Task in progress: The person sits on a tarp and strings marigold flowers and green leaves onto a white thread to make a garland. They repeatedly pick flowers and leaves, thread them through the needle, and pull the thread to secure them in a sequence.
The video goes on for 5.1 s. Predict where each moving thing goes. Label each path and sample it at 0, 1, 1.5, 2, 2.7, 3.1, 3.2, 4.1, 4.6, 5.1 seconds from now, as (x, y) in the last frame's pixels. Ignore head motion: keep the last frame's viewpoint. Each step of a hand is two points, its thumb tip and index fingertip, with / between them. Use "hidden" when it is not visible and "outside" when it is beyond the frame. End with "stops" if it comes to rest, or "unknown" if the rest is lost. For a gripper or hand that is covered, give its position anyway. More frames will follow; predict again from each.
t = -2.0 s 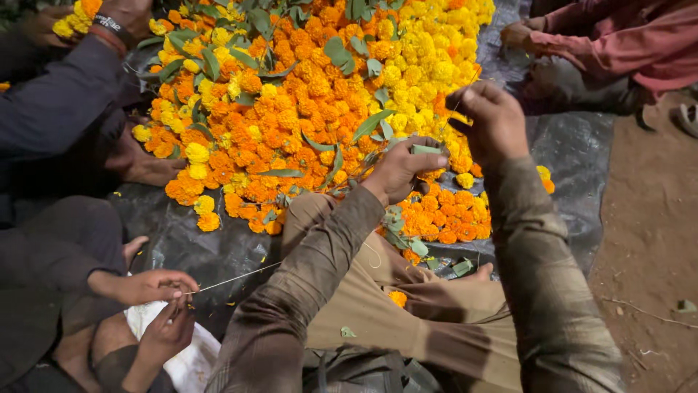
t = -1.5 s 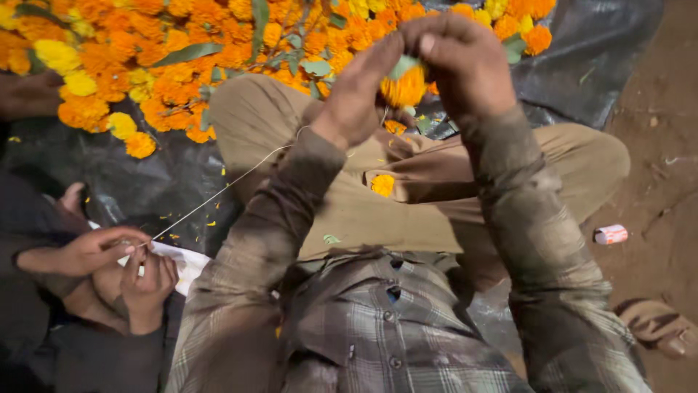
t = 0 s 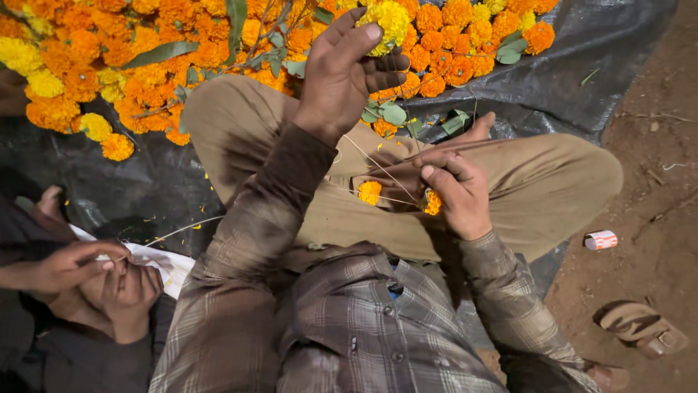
long needle with white thread: (419, 151) (435, 114) (443, 96) (443, 91) (401, 129) (395, 129) (395, 126) (401, 129) (442, 65) (433, 66)
small orange marigold: (432, 202) (410, 180) (431, 166) (437, 166) (425, 213) (426, 214) (427, 214) (432, 207) (442, 161) (442, 167)
folded gray-green leaves: hidden (398, 170) (428, 144) (436, 145) (415, 191) (415, 194) (416, 193) (419, 187) (439, 141) (435, 147)
yellow marigold: (385, 24) (394, 93) (432, 120) (439, 123) (413, 166) (413, 169) (413, 168) (416, 164) (441, 122) (438, 127)
yellow marigold: hidden hidden hidden outside (349, 30) (348, 39) (353, 45) (358, 47) (442, 96) (438, 101)
left hand: (370, 33)/(379, 12) (393, 112)/(395, 68) (436, 66)/(447, 61) outside (342, 48)/(342, 17) (342, 58)/(340, 19) (351, 65)/(349, 20) (353, 67)/(355, 18) (440, 15)/(439, 2) outside
right hand: (429, 170)/(420, 164) (425, 166)/(411, 152) (435, 146)/(428, 128) (445, 146)/(440, 134) (430, 188)/(423, 176) (429, 191)/(421, 180) (429, 189)/(421, 181) (430, 181)/(424, 176) (449, 144)/(445, 133) (448, 146)/(444, 131)

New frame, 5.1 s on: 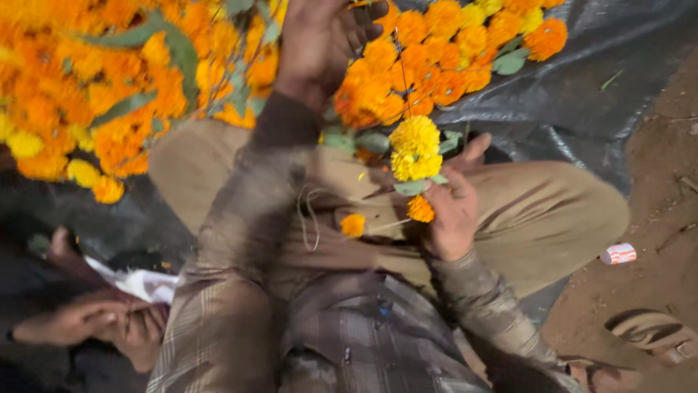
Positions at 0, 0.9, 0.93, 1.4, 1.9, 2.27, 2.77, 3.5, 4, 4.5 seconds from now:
long needle with white thread: (407, 96) (381, 155) (384, 153) (383, 144) (381, 133) (380, 125) (384, 129) hidden hidden hidden
small orange marigold: (421, 210) (412, 248) (413, 245) (424, 218) (424, 219) (412, 245) (407, 242) (400, 217) (403, 241) (394, 266)
folded gray-green leaves: (413, 187) (401, 226) (403, 224) (421, 196) (419, 197) (402, 222) (396, 217) (396, 195) (393, 221) (382, 248)
yellow marigold: (416, 164) (402, 205) (403, 203) (427, 177) (423, 176) (406, 203) (402, 197) (401, 177) (398, 202) (385, 228)
yellow marigold: (414, 135) (395, 179) (396, 177) (429, 155) (422, 153) (400, 179) (399, 172) (401, 157) (394, 182) (378, 208)
yellow marigold: hidden (322, 104) (324, 102) (428, 124) (417, 126) (390, 154) (393, 148) (400, 133) (388, 160) (368, 189)
yellow marigold: hidden hidden hidden hidden (394, 5) (338, 85) (375, 128) (403, 102) (383, 130) (357, 162)
large orange marigold: hidden hidden hidden hidden hidden hidden hidden hidden (307, 91) (299, 112)
left hand: outside (319, 122)/(318, 91) (322, 120)/(321, 88) unknown
right hand: (427, 186)/(424, 168) (414, 223)/(409, 208) (414, 221)/(409, 207) (437, 194)/(434, 180) (433, 199)/(431, 181) (418, 221)/(413, 209) (411, 220)/(406, 205) (407, 195)/(403, 180) (407, 221)/(403, 208) (396, 248)/(391, 233)

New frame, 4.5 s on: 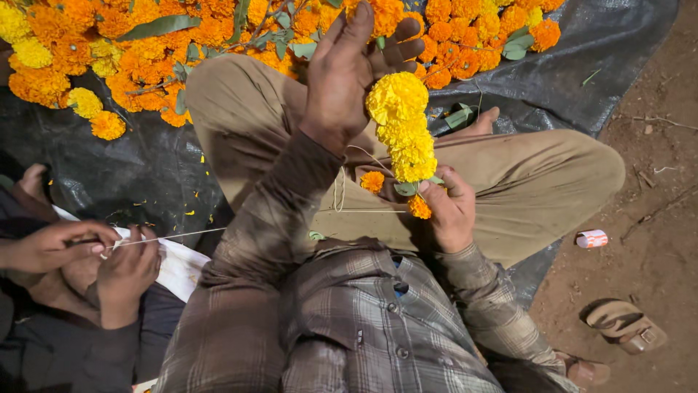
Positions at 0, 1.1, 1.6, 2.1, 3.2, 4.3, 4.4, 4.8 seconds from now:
small orange marigold: (420, 206) (398, 177) (400, 175) (398, 166) (397, 177) (344, 210) (337, 210) (335, 215)
folded gray-green leaves: (409, 188) (380, 164) (379, 174) (375, 167) hidden (327, 204) (319, 205) (320, 208)
yellow marigold: (414, 168) (385, 142) (386, 154) (382, 148) (389, 160) (348, 196) (340, 197) (338, 202)
yellow marigold: (410, 147) (382, 122) (384, 132) (379, 125) (389, 139) (362, 186) (351, 188) (349, 192)
yellow marigold: (404, 128) (377, 100) (380, 109) (377, 105) (390, 118) (375, 177) (363, 179) (361, 181)
yellow marigold: (397, 99) (376, 67) (381, 83) (380, 82) (392, 99) (387, 168) (374, 171) (372, 173)
large orange marigold: (376, 14) hidden (363, 41) (361, 40) (378, 60) (385, 137) (373, 140) (368, 144)
left hand: (356, 15)/(377, 4) (353, 35)/(370, 34) (359, 43)/(368, 35) (361, 52)/(368, 41) (377, 74)/(383, 55) (391, 155)/(392, 128) (379, 159)/(378, 135) (374, 160)/(374, 138)
right hand: (424, 186)/(419, 175) (406, 189)/(389, 173) (406, 185)/(404, 170) (398, 188)/(397, 197) (401, 187)/(393, 184) (417, 130)/(416, 122) (398, 134)/(401, 130) (379, 141)/(386, 143)

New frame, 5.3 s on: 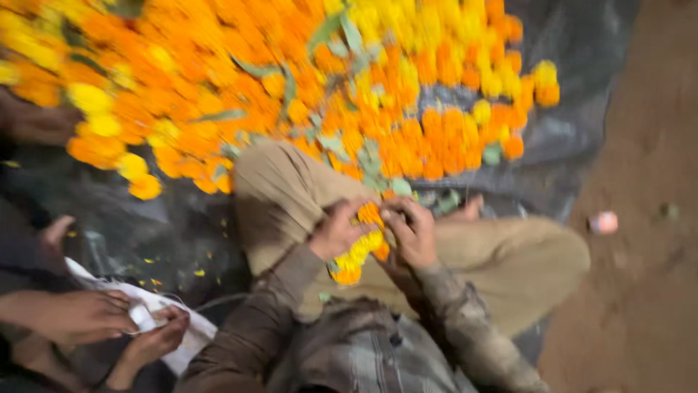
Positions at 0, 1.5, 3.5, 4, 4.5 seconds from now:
small orange marigold: (347, 274) (296, 309) hidden hidden hidden
folded gray-green leaves: (333, 266) (283, 305) hidden hidden hidden
yellow marigold: (349, 261) (300, 294) hidden hidden hidden
yellow marigold: (359, 251) (318, 287) hidden hidden hidden
yellow marigold: (374, 236) (345, 276) hidden hidden hidden
large orange marigold: (370, 215) (363, 256) hidden hidden hidden
left hand: (375, 228)/(371, 204) (357, 273)/(360, 233) unknown
right hand: (385, 217)/(386, 213) (484, 198)/(475, 208) (450, 204)/(435, 203) (459, 199)/(436, 208) (431, 205)/(414, 215)

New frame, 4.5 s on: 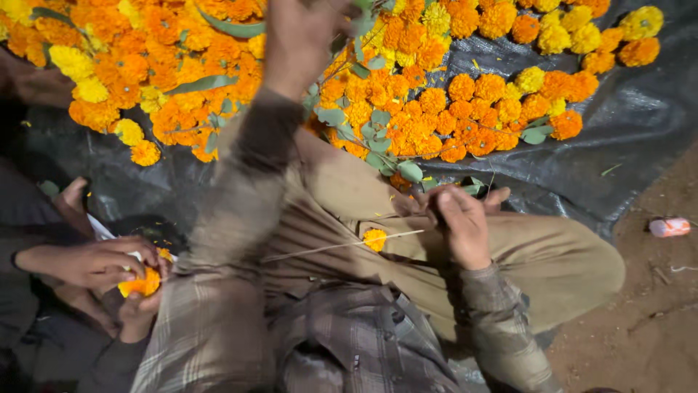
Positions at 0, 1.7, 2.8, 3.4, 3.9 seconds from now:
long needle with white thread: (490, 186) (442, 165) (406, 199) (457, 147) (451, 156)
broad green leaf: (360, 20) (436, 204) (412, 240) (446, 217) (437, 220)
yellow marigold: hidden hidden (378, 143) (443, 191) (437, 195)
left hand: (348, 6)/(347, 0) (434, 40)/(432, 35) (373, 155)/(366, 130) (439, 142)/(448, 126) (433, 65)/(434, 66)
right hand: (439, 199)/(420, 206) (427, 211)/(416, 206) (416, 241)/(404, 245) (437, 212)/(431, 212) (429, 212)/(425, 204)

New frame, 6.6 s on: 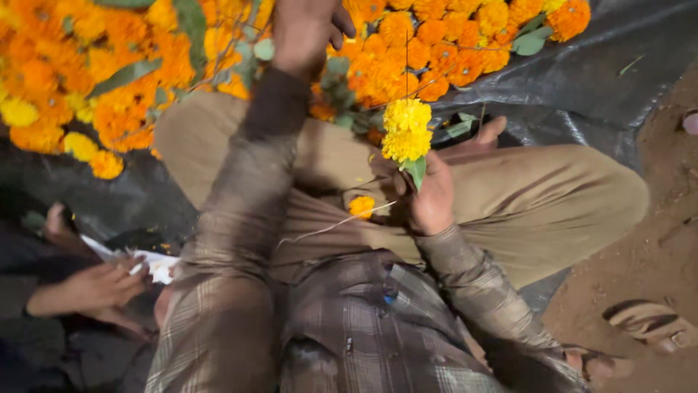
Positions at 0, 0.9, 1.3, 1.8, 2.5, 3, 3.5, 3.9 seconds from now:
long needle with white thread: (407, 76) (366, 128) (368, 123) (395, 81) (373, 95) (370, 121) (345, 105) hidden
broad green leaf: (416, 171) (405, 207) (407, 201) (414, 172) (403, 186) (403, 209) (392, 183) (398, 192)
yellow marigold: (406, 143) (394, 181) (396, 175) (401, 147) (392, 163) (392, 185) (375, 163) (389, 169)
yellow marigold: (407, 116) (384, 155) (386, 150) (400, 126) (387, 141) (386, 164) (368, 142) (392, 148)
yellow marigold: hidden (314, 90) (323, 87) (398, 104) (380, 121) (378, 146) (359, 124) (393, 133)
yellow marigold: hidden hidden hidden hidden (339, 31) (336, 78) (342, 109) (387, 110)
left hand: outside (301, 100)/(303, 56) (318, 104)/(318, 66) (374, 65)/(374, 27) (324, 40)/(335, 25) (326, 99)/(331, 58) (343, 131)/(337, 78) (383, 116)/(379, 64)
right hand: (406, 164)/(400, 162) (405, 197)/(394, 196) (403, 189)/(391, 192) (402, 167)/(398, 171) (397, 175)/(389, 171) (395, 198)/(384, 199) (392, 197)/(379, 198) (395, 184)/(384, 186)

